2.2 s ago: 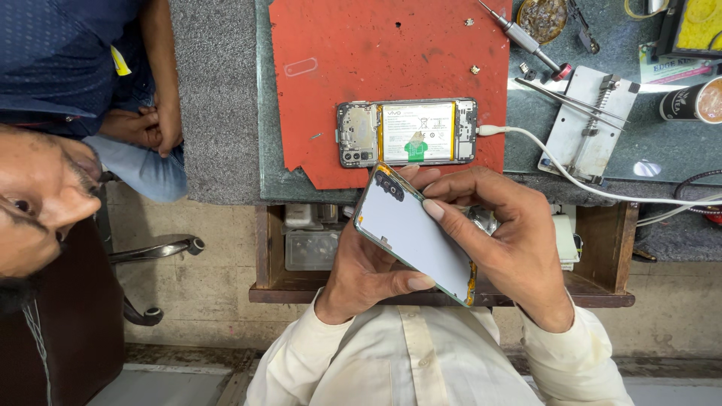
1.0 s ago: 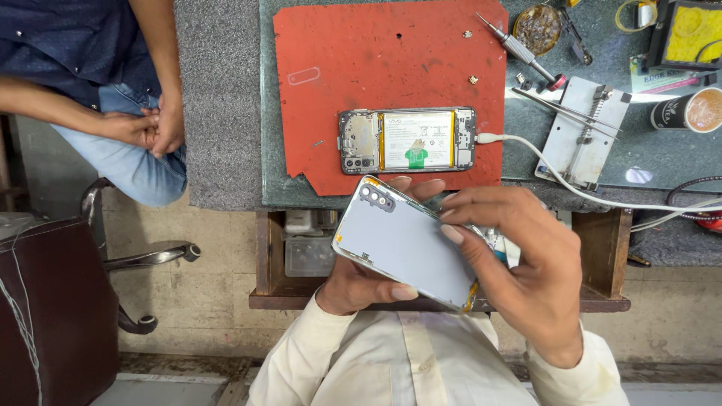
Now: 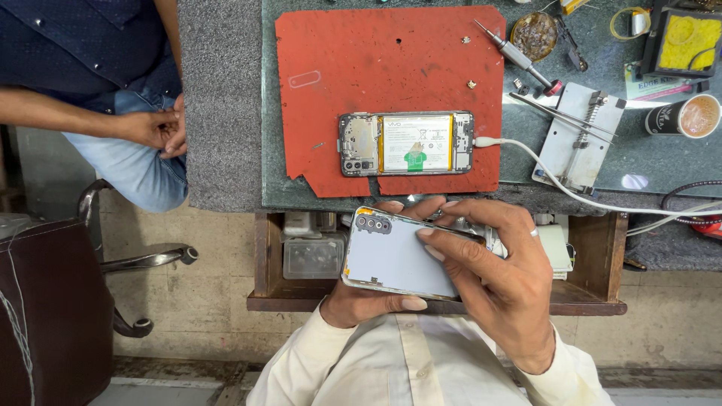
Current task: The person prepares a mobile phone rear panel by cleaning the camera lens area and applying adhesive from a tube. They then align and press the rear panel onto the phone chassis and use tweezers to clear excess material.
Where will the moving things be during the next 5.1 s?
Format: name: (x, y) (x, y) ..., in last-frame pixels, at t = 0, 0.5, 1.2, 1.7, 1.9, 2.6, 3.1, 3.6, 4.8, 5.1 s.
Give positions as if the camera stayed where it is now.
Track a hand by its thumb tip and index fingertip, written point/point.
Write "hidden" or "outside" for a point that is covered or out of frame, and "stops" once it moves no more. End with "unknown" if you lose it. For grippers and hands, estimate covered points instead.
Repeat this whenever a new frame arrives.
phone rear panel: (412, 255) (410, 251) (417, 250) (421, 252) (419, 251) (423, 252) (424, 254) (432, 263) (439, 260) (440, 259)
left hand: (421, 303)/(403, 204) (418, 300)/(401, 201) (425, 300)/(412, 203) (431, 306)/(414, 208) (429, 302)/(409, 205) (432, 301)/(419, 205) (436, 305)/(423, 207) (446, 307)/(440, 216) (447, 312)/(438, 212) (447, 313)/(441, 216)
right hand: (441, 254)/(429, 229) (438, 250)/(429, 225) (431, 238)/(434, 225) (431, 225)/(435, 212) (431, 225)/(436, 210) (433, 229)/(438, 213) (438, 227)/(438, 211) (444, 232)/(446, 208) (450, 226)/(445, 209) (447, 226)/(446, 209)

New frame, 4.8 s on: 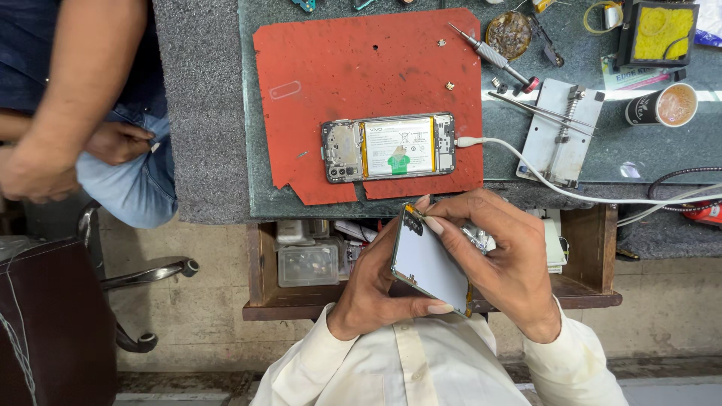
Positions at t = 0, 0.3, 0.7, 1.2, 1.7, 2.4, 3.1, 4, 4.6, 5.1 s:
phone rear panel: (432, 261) (433, 260) (437, 262) (437, 263) (436, 261) (436, 259) (434, 260) (424, 251) (425, 249) (426, 242)
left hand: (441, 313)/(430, 212) (442, 314)/(433, 217) (450, 318)/(435, 221) (448, 320)/(440, 222) (445, 317)/(433, 217) (444, 314)/(438, 219) (443, 317)/(435, 224) (437, 307)/(416, 203) (443, 307)/(417, 200) (443, 296)/(415, 189)

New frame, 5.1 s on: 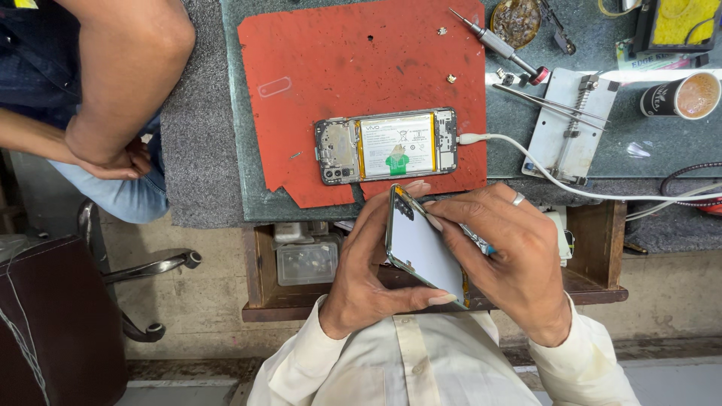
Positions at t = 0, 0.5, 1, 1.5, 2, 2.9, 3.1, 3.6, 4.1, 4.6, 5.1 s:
left hand: (444, 305)/(415, 190) (452, 304)/(421, 200) (438, 308)/(423, 200) (451, 304)/(414, 185) (456, 300)/(418, 187) (449, 312)/(423, 197) (437, 313)/(426, 209) (433, 294)/(428, 210) (443, 304)/(420, 197) (437, 305)/(430, 213) (433, 295)/(418, 194)

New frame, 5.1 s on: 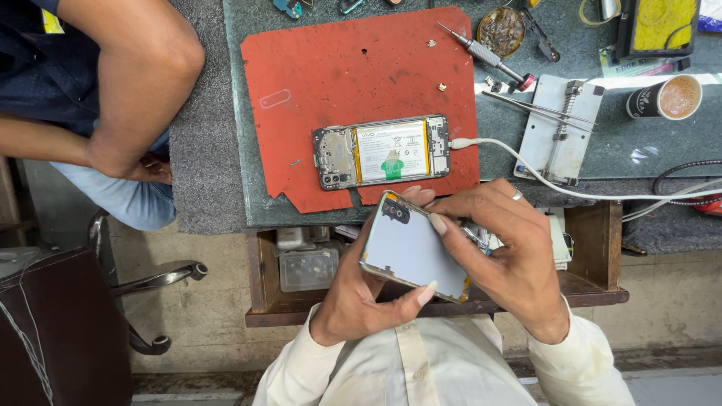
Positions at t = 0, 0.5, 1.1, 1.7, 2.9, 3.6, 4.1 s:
phone rear panel: (415, 247) (423, 253) (439, 251) (445, 238) (449, 263) (451, 262) (452, 258)
left hand: (427, 295)/(411, 198) (408, 238)/(402, 188) (424, 227)/(423, 210) (423, 215)/(413, 204) (424, 244)/(412, 234) stops
right hand: (440, 224)/(439, 209) (446, 227)/(438, 214) (461, 225)/(452, 209) (451, 224)/(460, 204) outside outside outside

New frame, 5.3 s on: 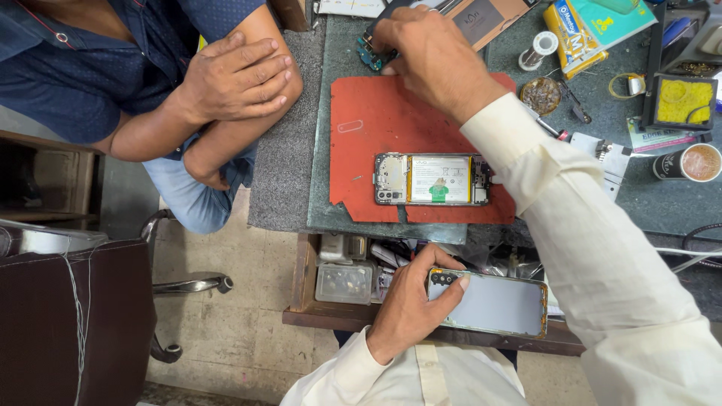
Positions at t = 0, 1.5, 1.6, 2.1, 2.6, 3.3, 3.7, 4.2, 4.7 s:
phone rear panel: (487, 302) (498, 282) (507, 285) (541, 289) (541, 279) (537, 285) stops
metal tweezers: (543, 160) (543, 160) (543, 160) (543, 160) (614, 163) (615, 317) (602, 317) (593, 317) (594, 316)
left hand: (466, 282)/(455, 269) (474, 261)/(463, 249) (485, 261)/(474, 250) (521, 263)/(512, 252) (517, 254)/(502, 245) (518, 260)/(501, 249) stops
right hand: (389, 70)/(385, 51) (528, 258)/(527, 232) (535, 266)/(531, 245) (611, 238)/(606, 226) (624, 181)/(620, 162) (562, 290)/(583, 276) (555, 288)/(577, 275) (552, 289)/(568, 272) (550, 291)/(566, 271)

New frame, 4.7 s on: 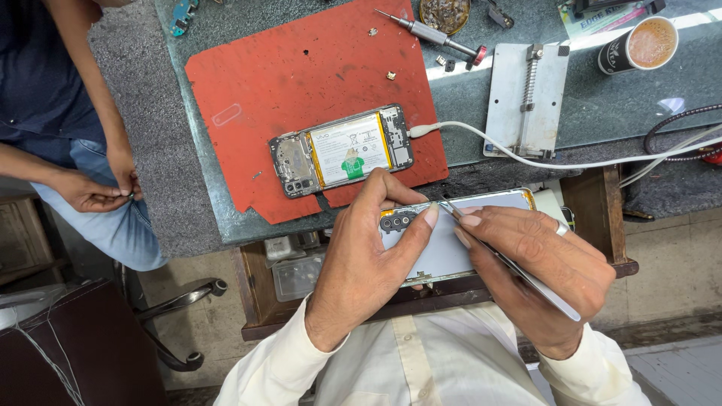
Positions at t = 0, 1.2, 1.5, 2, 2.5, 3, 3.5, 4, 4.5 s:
phone rear panel: (457, 237) (454, 239) (453, 242) (451, 241) (450, 244) (445, 244) (434, 249) (431, 249) (430, 243)
metal tweezers: (511, 262) (518, 258) (522, 262) (511, 262) (514, 266) (511, 266) (501, 209) (500, 216) (503, 278)
left hand: (434, 213)/(414, 205) (434, 216)/(408, 207) (432, 220)/(404, 212) (431, 219)/(402, 211) (431, 222)/(402, 215) (427, 223)/(399, 216) (408, 232)/(384, 204) (404, 233)/(382, 205) (396, 228)/(375, 198)
right hand: (472, 235)/(477, 214) (471, 228)/(483, 213) (474, 234)/(485, 218) (470, 235)/(478, 219) (472, 237)/(481, 220) (467, 235)/(478, 219) (475, 205)/(471, 182) (481, 201)/(475, 178) (468, 246)/(480, 229)

